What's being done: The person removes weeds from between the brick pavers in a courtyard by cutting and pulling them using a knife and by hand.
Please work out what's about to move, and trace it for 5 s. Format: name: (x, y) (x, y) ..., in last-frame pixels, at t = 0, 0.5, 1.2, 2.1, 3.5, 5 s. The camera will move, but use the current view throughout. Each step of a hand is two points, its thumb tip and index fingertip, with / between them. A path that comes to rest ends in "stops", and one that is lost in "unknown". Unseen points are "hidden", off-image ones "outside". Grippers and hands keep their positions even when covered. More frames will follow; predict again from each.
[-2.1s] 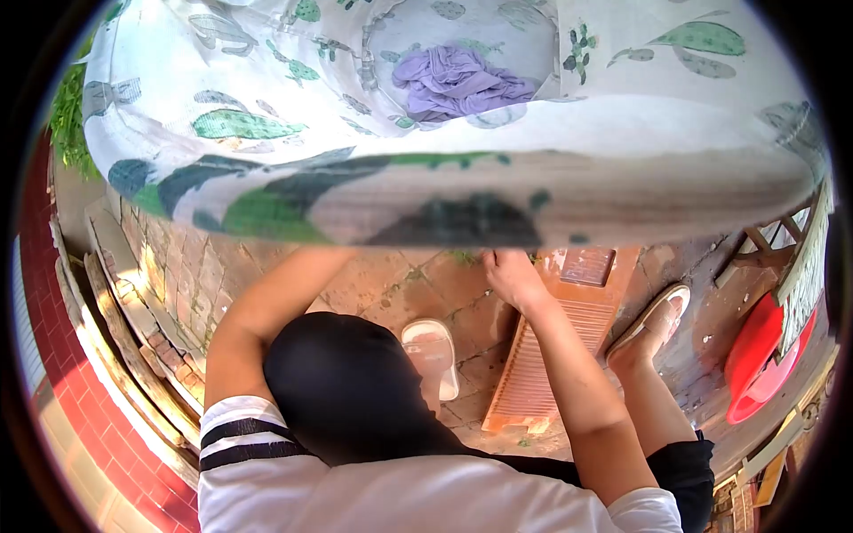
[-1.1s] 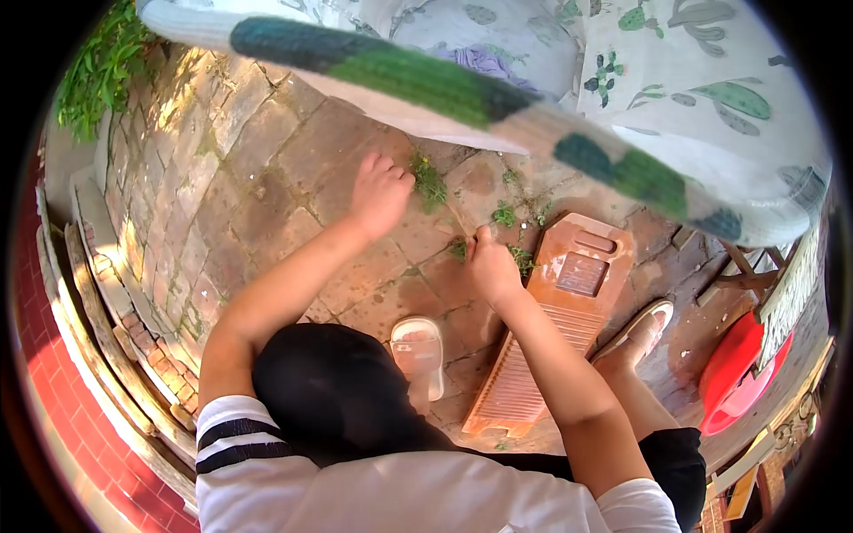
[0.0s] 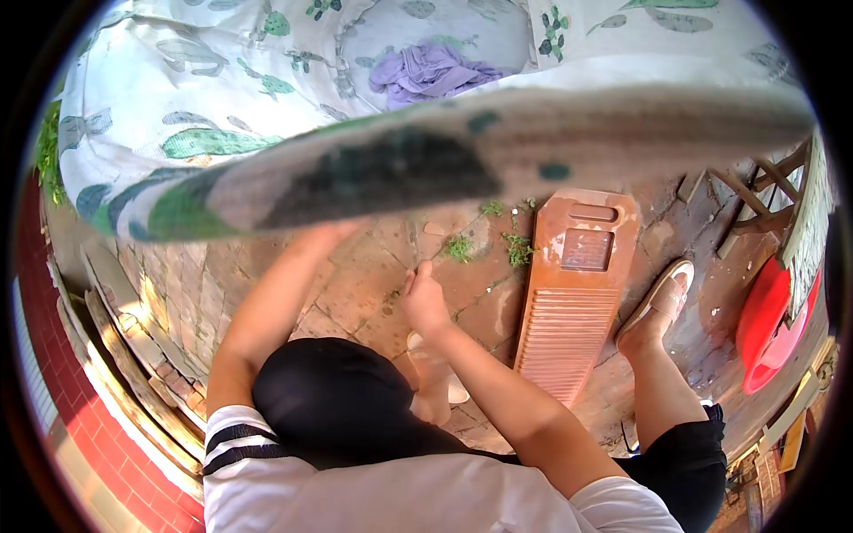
black-handled knife: (413, 249) (422, 246) (435, 242) hidden (428, 272) (412, 218)
small-leaved weed clump: hidden hidden (399, 180) hidden hidden (395, 204)
left hand: (382, 188)/(381, 184) (390, 194)/(383, 192) (345, 206)/(344, 198) (396, 191)/(406, 177) (403, 183)/(400, 177) (403, 177)/(397, 173)
right hand: (410, 273)/(419, 274) (396, 266)/(405, 269) (423, 266)/(434, 269) (435, 264)/(445, 266) (402, 230)/(396, 244) (408, 271)/(413, 269)

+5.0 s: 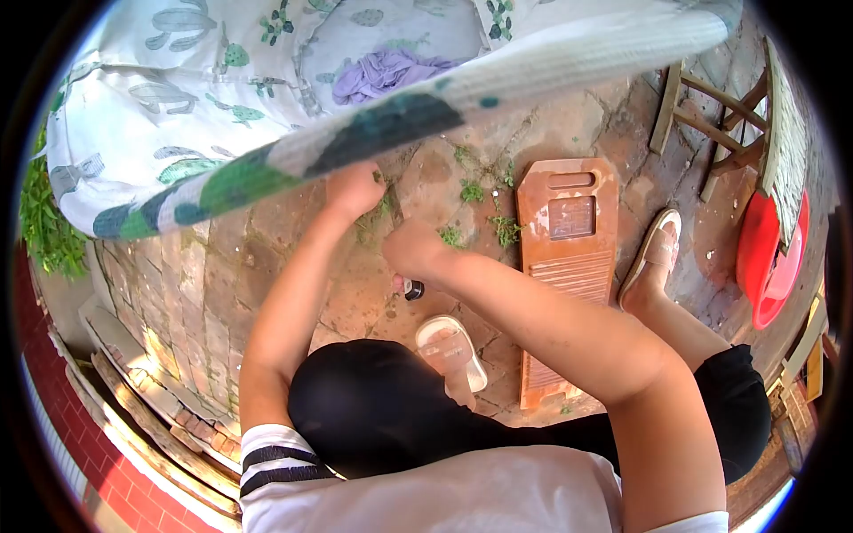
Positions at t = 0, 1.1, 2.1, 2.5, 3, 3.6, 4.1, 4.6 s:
black-handled knife: (397, 217) (450, 242) (539, 226) (542, 244) (610, 244) (717, 190) (655, 280) (624, 423)
cactus-print laundry basket: (360, 87) (360, 87) (360, 87) (360, 87) (360, 87) outside (155, 110) (239, 438)
small-leaved weed clump: (378, 208) (350, 225) (319, 272) stops
left hand: (381, 181)/(375, 179) (348, 233)/(347, 227) (460, 201)/(452, 197) (456, 216)/(458, 212) (523, 265)/(515, 259) (419, 181)/(536, 242) unknown
right hand: (403, 269)/(408, 267) (469, 268)/(475, 269) (570, 244)/(566, 234) (567, 261)/(562, 249) (642, 282)/(643, 271) (737, 237)/(722, 235) (665, 310)/(663, 319) (640, 453)/(633, 459)

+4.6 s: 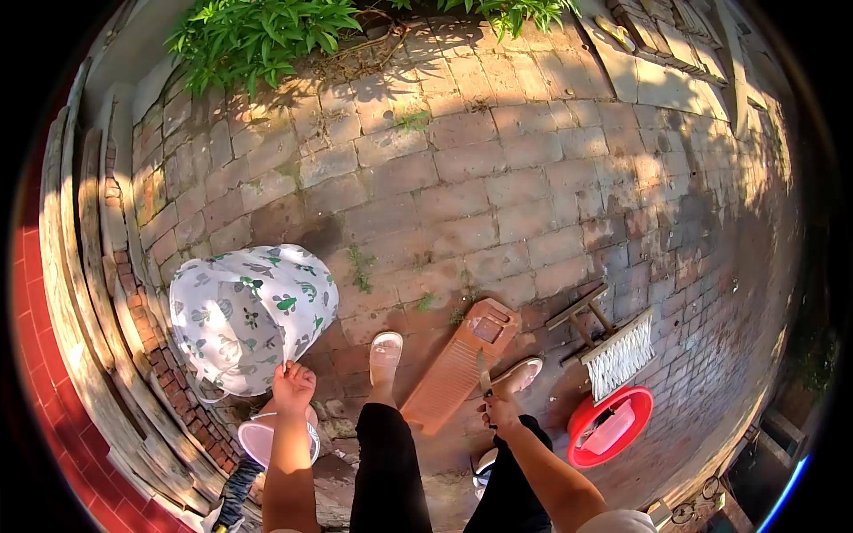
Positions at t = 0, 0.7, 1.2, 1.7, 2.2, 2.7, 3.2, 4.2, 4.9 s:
black-handled knife: (485, 382) (489, 157) (455, 65) (429, 81) (423, 87) (422, 93) (407, 88) (407, 89) (468, 76)
grassy weed tuft: (413, 121) (413, 121) (413, 121) (410, 128) (410, 137) (421, 143) (422, 143) (426, 158) (472, 159)
left hand: (283, 362)/(288, 368) (328, 251)/(338, 255) (401, 114)/(403, 125) (409, 107)/(400, 119) (407, 117)/(400, 127) (404, 123)/(402, 127) (404, 120)/(404, 127) (399, 126)/(400, 130) (418, 119)/(426, 126)
right hand: (488, 396)/(483, 401) (512, 164)/(514, 168) (470, 59)/(469, 63) (441, 70)/(441, 76) (430, 79)/(430, 84) (432, 82)/(427, 85) (417, 79)/(414, 81) (414, 81)/(422, 82) (474, 71)/(481, 72)

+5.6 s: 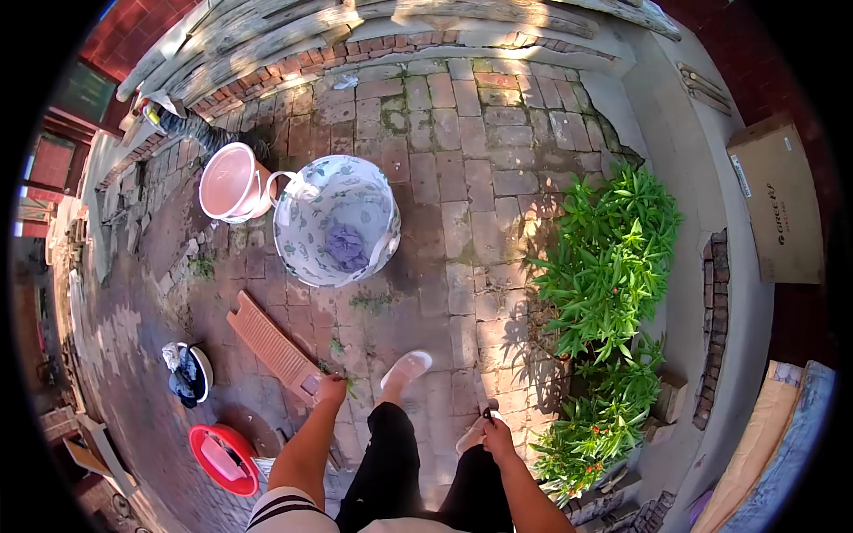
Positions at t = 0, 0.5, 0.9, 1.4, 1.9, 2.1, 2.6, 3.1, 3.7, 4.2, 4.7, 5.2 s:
black-handled knife: (484, 404) (517, 421) (521, 444) (407, 498) outside outside outside hidden hidden hidden hidden hidden
grassy weed tuft: (346, 384) (360, 346) (360, 346) (360, 346) hidden hidden hidden hidden hidden hidden hidden hidden
left hand: (343, 381)/(341, 378) (354, 473)/(356, 471) outside outside outside outside outside outside outside outside outside outside
right hand: (485, 422)/(483, 425) (521, 438)/(520, 439) (525, 455)/(526, 460) (420, 505)/(423, 504) outside outside outside outside outside outside outside outside

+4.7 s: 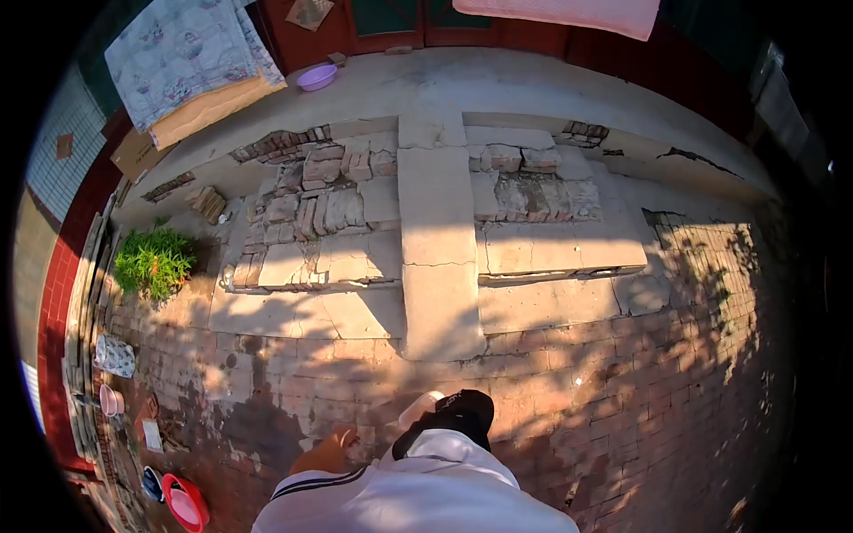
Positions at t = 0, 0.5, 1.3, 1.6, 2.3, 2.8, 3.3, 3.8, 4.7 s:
black-handled knife: hidden hidden (735, 404) (752, 379) (750, 406) (765, 407) (762, 405) (773, 403) (786, 401)
left hand: (354, 428)/(356, 432) (517, 306)/(516, 310) (672, 293)/(670, 297) (696, 284)/(694, 287) (762, 306)/(760, 307) (760, 311)/(759, 313) (783, 342)/(782, 341) (779, 374)/(776, 374) (794, 329)/(792, 330)
right hand: (570, 496)/(566, 498) (633, 457)/(630, 459) (732, 408)/(730, 407) (750, 383)/(749, 383) (751, 406)/(749, 405) (766, 405)/(764, 405) (763, 405)/(761, 403) (755, 437)/(753, 441) (786, 402)/(785, 403)

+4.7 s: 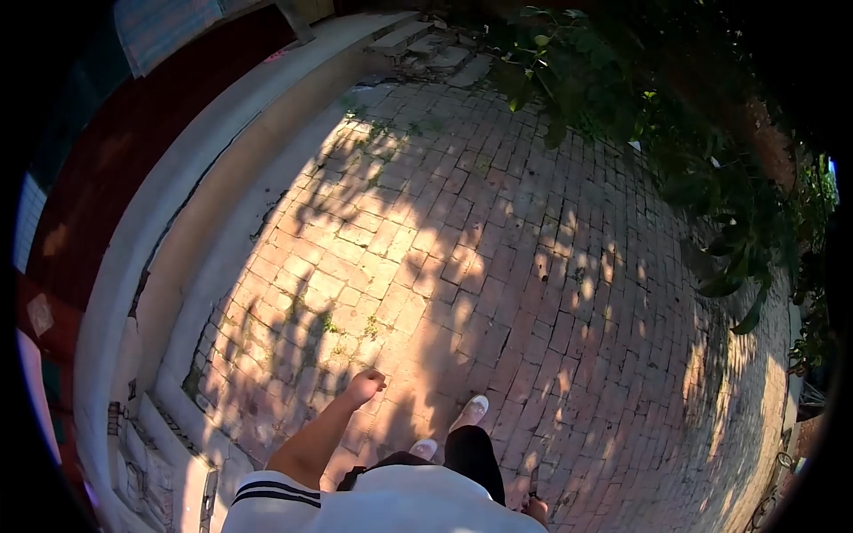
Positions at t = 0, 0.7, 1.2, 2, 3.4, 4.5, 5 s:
black-handled knife: (532, 486) (461, 181) (434, 122) (392, 96) (377, 126) stops
left hand: (382, 379)/(383, 382) (332, 343)/(337, 346) (326, 98)/(326, 100) (354, 93)/(354, 94) (372, 129)/(372, 130) stops
right hand: (530, 496)/(527, 498) (467, 187)/(467, 193) (436, 126)/(435, 126) (390, 96)/(388, 97) (376, 126)/(379, 127) (370, 130)/(375, 131) (369, 129)/(370, 132)

